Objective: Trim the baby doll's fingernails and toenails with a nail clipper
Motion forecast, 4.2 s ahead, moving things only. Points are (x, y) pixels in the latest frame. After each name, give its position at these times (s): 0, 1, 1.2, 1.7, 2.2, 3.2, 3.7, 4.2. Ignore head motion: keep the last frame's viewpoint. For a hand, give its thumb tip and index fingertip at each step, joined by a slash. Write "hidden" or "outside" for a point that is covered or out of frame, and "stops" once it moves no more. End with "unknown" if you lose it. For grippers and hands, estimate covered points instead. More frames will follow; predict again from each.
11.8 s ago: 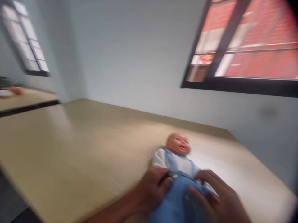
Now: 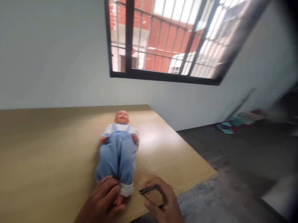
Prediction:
metal nail clipper: (149, 190) (130, 212) (128, 213) (128, 216) (125, 214) (123, 210) (122, 210) (120, 208)
left hand: (122, 206)/(121, 192) (121, 201)/(124, 196) (121, 200)/(126, 199) (121, 201)/(125, 199) (121, 201)/(124, 198) (120, 200)/(125, 196) stops
right hand: (141, 200)/(142, 188) outside/(132, 207) outside/(129, 207) (127, 222)/(125, 211) outside/(126, 207) (120, 217)/(119, 213) (118, 215)/(122, 202) (117, 212)/(117, 207)

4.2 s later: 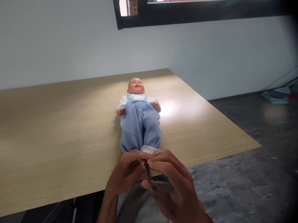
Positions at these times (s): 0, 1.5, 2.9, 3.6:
metal nail clipper: (150, 175) (144, 178) (145, 173) (134, 166)
left hand: (147, 165)/(151, 161) (146, 161)/(153, 161) (148, 166)/(152, 156) (147, 162)/(146, 170)
right hand: (147, 178)/(147, 175) (142, 180)/(137, 182) (142, 170)/(139, 162) (133, 164)/(124, 157)

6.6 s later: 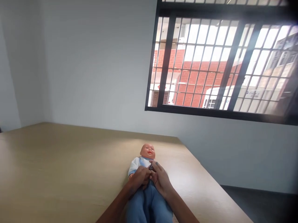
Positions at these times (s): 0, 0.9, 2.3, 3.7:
left hand: (154, 169)/(154, 171) (151, 168)/(150, 184) (154, 176)/(154, 184) (152, 176)/(152, 187)
right hand: (152, 160)/(149, 162) (150, 166)/(147, 167) (149, 168)/(147, 164) (148, 174)/(147, 175)

